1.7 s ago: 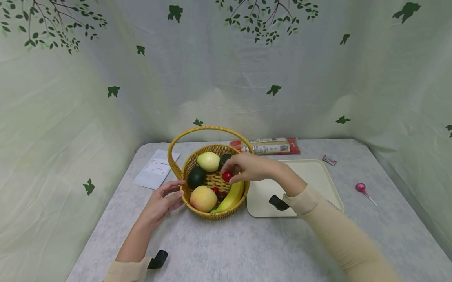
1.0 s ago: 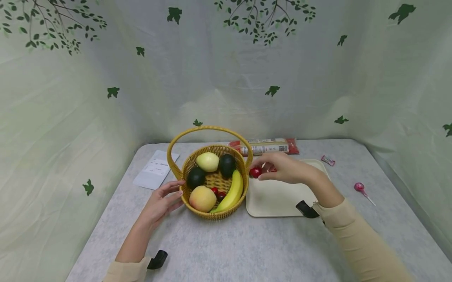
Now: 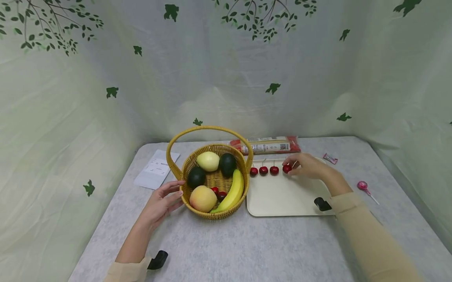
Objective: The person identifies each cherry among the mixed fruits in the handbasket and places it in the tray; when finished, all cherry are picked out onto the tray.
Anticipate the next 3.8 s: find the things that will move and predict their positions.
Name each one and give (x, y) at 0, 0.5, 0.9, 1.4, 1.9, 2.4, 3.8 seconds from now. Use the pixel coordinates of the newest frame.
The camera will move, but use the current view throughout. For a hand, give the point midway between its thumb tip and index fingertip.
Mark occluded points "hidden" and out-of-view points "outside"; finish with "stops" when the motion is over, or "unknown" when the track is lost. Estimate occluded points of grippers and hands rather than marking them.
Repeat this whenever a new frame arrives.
right hand: (279, 170) (277, 172) (277, 171) (278, 164) (261, 171) (243, 181) (199, 181)

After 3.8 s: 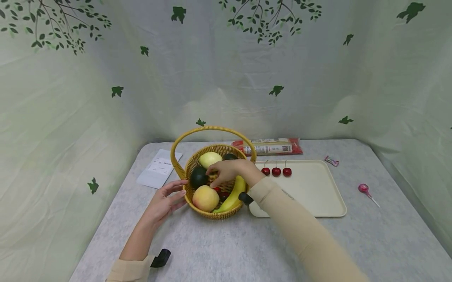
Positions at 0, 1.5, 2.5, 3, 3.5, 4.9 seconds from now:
red cherry: (218, 190) hidden (223, 181) (235, 183) (260, 195) (265, 208)
right hand: (202, 181) (207, 190) (216, 182) (227, 183) (260, 180) (257, 211)

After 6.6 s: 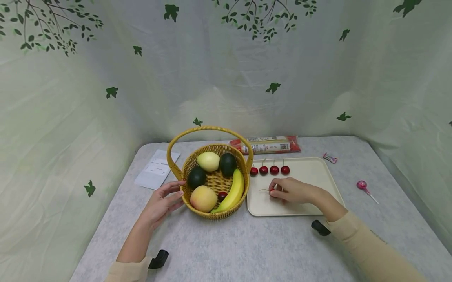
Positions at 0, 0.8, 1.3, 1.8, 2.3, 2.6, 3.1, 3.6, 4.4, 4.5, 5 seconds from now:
red cherry: (272, 191) (282, 185) (300, 170) (299, 167) (296, 168) stops
right hand: (263, 195) (272, 189) (290, 173) (290, 171) (286, 172) (285, 171) (286, 166) (261, 169) (209, 182) (208, 182) (208, 186)

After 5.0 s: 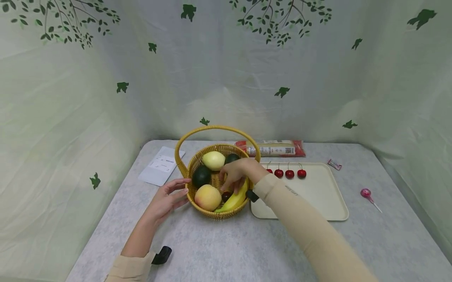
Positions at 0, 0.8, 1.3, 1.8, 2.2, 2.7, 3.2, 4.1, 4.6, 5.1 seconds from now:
red cherry: (226, 197) hidden hidden hidden hidden (227, 176) (231, 175) (296, 180) (315, 174) (318, 174)
right hand: (213, 185) (214, 194) (214, 192) (217, 190) (215, 186) (218, 179) (224, 179) (286, 181) (307, 175) (309, 175)

